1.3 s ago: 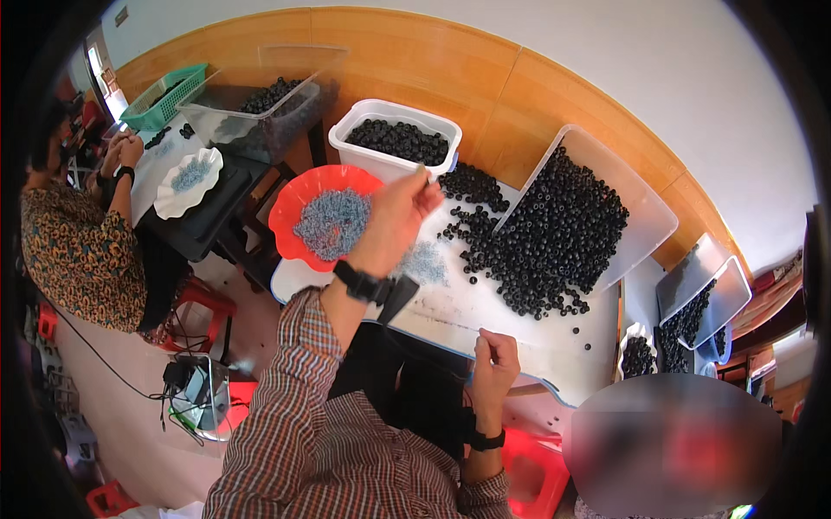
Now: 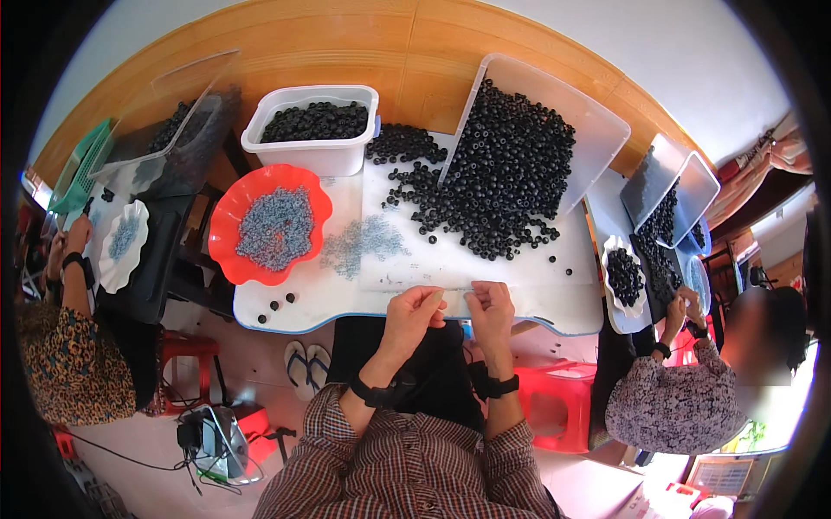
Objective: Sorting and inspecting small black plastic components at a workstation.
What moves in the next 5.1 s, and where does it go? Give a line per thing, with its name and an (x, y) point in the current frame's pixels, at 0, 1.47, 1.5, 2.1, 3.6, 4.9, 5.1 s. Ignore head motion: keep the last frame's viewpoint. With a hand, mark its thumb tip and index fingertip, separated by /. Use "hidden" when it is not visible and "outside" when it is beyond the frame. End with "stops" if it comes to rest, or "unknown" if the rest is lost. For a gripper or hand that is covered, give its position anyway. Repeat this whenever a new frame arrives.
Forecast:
left hand: (438, 293)/(442, 290) (435, 293)/(441, 292) (435, 294)/(442, 293) (424, 241)/(421, 215) (461, 259)/(457, 225) (382, 196)/(385, 182) (385, 198)/(392, 188)
right hand: (471, 296)/(476, 287) (482, 278)/(481, 266) (483, 276)/(481, 264) (470, 273)/(478, 261) (473, 264)/(484, 248) (484, 270)/(491, 255) (483, 269)/(490, 255)

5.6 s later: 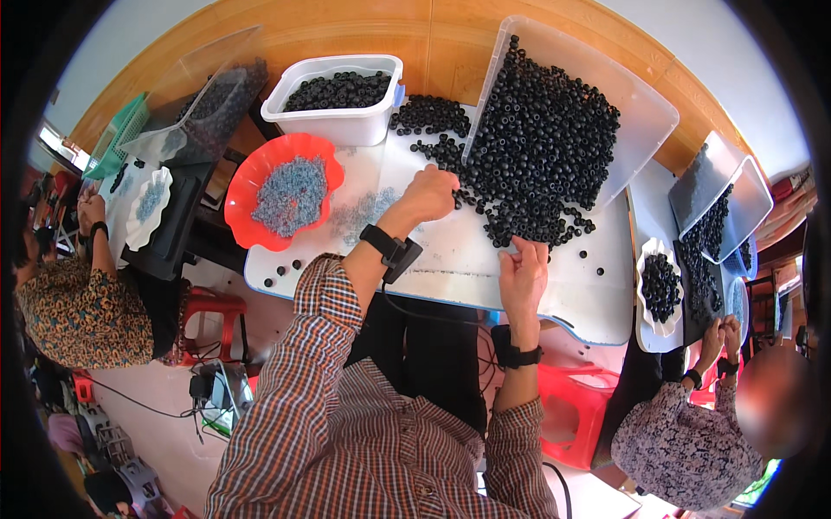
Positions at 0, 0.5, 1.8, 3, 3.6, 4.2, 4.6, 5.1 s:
small black plastic cap: hidden hidden hidden hidden hidden (482, 195) (464, 243) (449, 289)
left hand: (440, 197)/(457, 189) (434, 182)/(447, 177) (454, 209)/(464, 202) (442, 217)/(444, 215) (464, 205)/(467, 204) (482, 201)/(477, 196) (450, 240)/(472, 230) (439, 284)/(453, 283)
right hand: (507, 256)/(515, 241) (507, 256)/(515, 242) (464, 265)/(471, 253) (464, 263)/(472, 251) (473, 257)/(479, 246) (483, 261)/(492, 245) (491, 271)/(498, 257) (455, 295)/(456, 286)

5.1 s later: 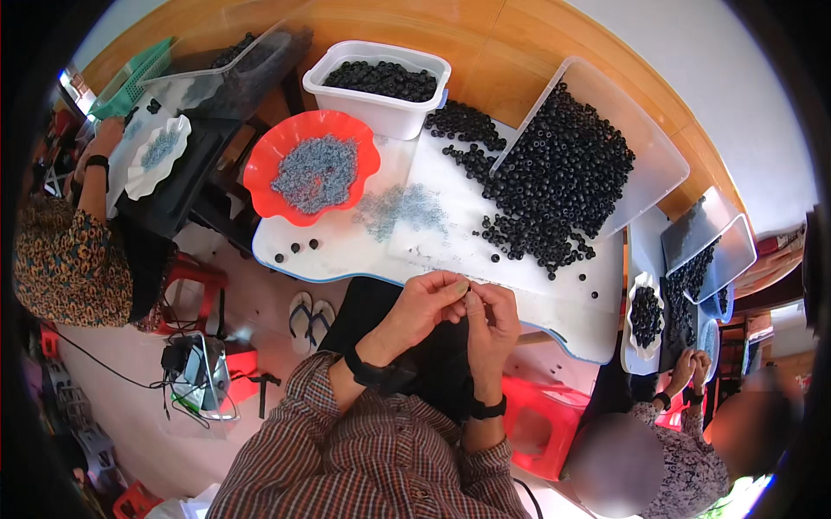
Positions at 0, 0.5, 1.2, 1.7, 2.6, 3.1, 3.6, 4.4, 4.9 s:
small black plastic cap: (467, 289) (459, 293) (454, 298) (439, 284) (437, 277) (441, 283) (446, 285) stops
left hand: (459, 283)/(470, 284) (448, 283)/(464, 285) (444, 286)/(457, 292) (429, 276)/(444, 276) (427, 272)/(439, 268) (433, 279)/(443, 274) (442, 286)/(453, 288) (444, 281)/(456, 281) (439, 281)/(451, 280)
right hand: (474, 296)/(476, 287) (470, 296)/(468, 296) (479, 292)/(477, 291) (464, 264)/(466, 258) (449, 284)/(458, 270) (452, 289)/(464, 264) (453, 297)/(462, 275) (486, 245)/(484, 238) (483, 247)/(482, 243)

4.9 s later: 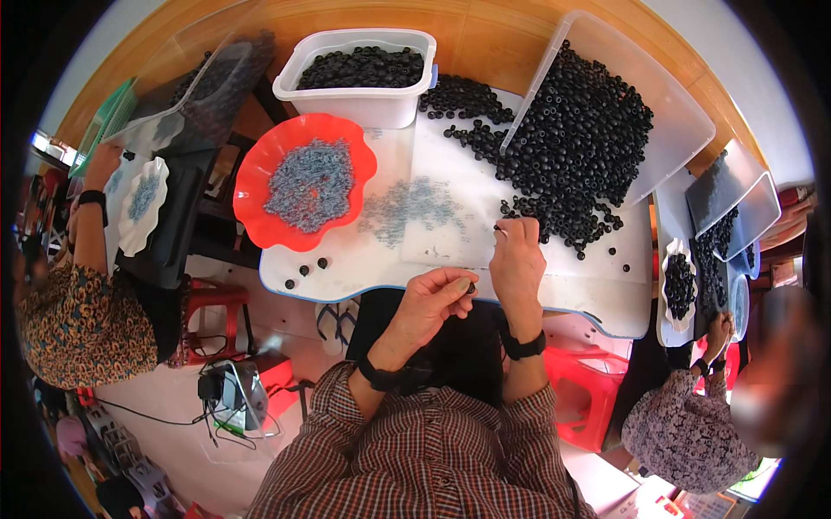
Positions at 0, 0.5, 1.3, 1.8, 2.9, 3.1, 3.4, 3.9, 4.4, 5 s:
small black plastic cap: (471, 288) (478, 281) (487, 278) (485, 273) (492, 273) (492, 273) (490, 274) (487, 277) (482, 277) (477, 276)
small black plastic plug: (496, 228) (486, 264) (501, 266) (505, 270) (501, 272) (501, 272) (500, 274) (495, 277) hidden hidden
left hand: (460, 281)/(473, 278) (469, 274)/(481, 261) (476, 271)/(492, 264) (472, 264)/(490, 261) (477, 269)/(495, 261) (478, 270)/(494, 261) (479, 272)/(494, 262) (478, 276)/(487, 264) (480, 278)/(486, 269) (462, 270)/(483, 259)
right hand: (503, 235)/(501, 229) (491, 271)/(493, 262) (503, 271)/(501, 261) (507, 277)/(506, 264) (504, 278)/(501, 268) (502, 278)/(501, 268) (501, 279)/(500, 269) (497, 281)/(498, 273) (489, 287)/(492, 279) (497, 288)/(497, 272)

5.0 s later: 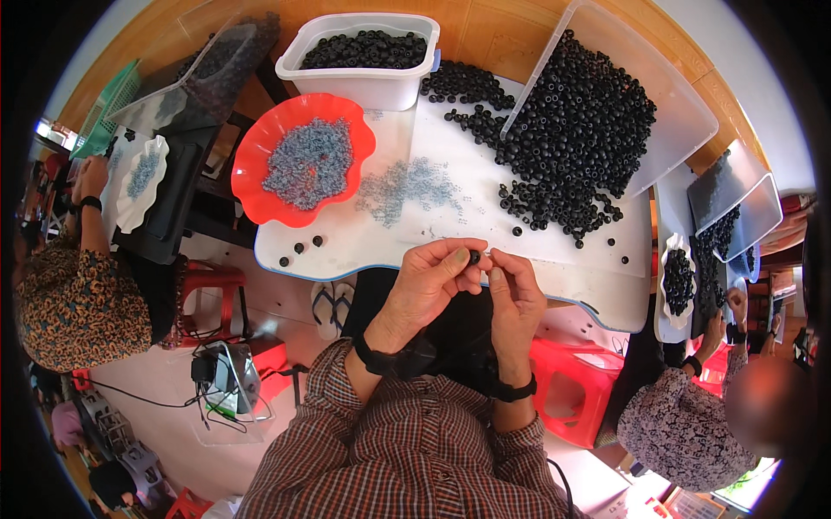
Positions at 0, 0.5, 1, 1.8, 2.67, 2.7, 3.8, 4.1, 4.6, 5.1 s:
small black plastic cap: (474, 257) (468, 237) hidden hidden hidden hidden hidden hidden hidden hidden
left hand: (459, 250)/(481, 241) (454, 227)/(474, 221) (378, 41)/(390, 49) (446, 113)/(454, 115) (499, 252)/(499, 245) (497, 252)/(498, 246) (478, 214)/(479, 209) (467, 222)/(475, 210) (463, 223)/(464, 217) (504, 252)/(499, 254)
right hand: (494, 271)/(495, 254) (488, 267)/(488, 253) (487, 265)/(486, 255) (517, 260)/(517, 251) (526, 227)/(528, 220) (526, 227)/(529, 220) (526, 243)/(529, 237) (527, 247)/(531, 238) (478, 245)/(484, 235) (502, 264)/(510, 261)

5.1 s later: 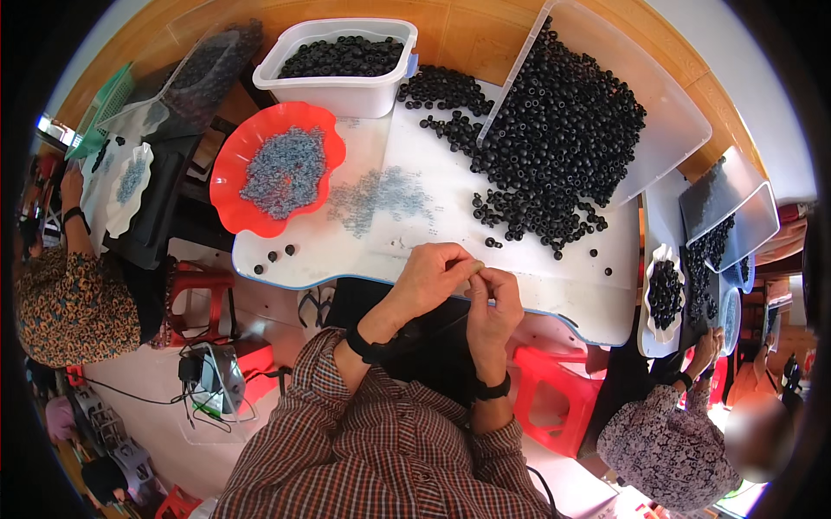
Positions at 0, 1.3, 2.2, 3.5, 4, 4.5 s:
small black plastic cap: (490, 241) hidden (471, 266) (456, 283) (454, 280) (449, 267)
small black plastic plug: (499, 245) (499, 245) (499, 245) (498, 246) (484, 254) (469, 262)
left hand: (476, 264)/(472, 265) (483, 253)/(489, 242) (459, 259)/(474, 254) (445, 276)/(461, 275) (443, 272)/(460, 269) (436, 261)/(455, 255)
right hand: (475, 276)/(483, 273) (504, 275)/(506, 271) (480, 275)/(484, 270) (500, 263)/(502, 252) (501, 254)/(501, 240) (474, 266)/(470, 256)

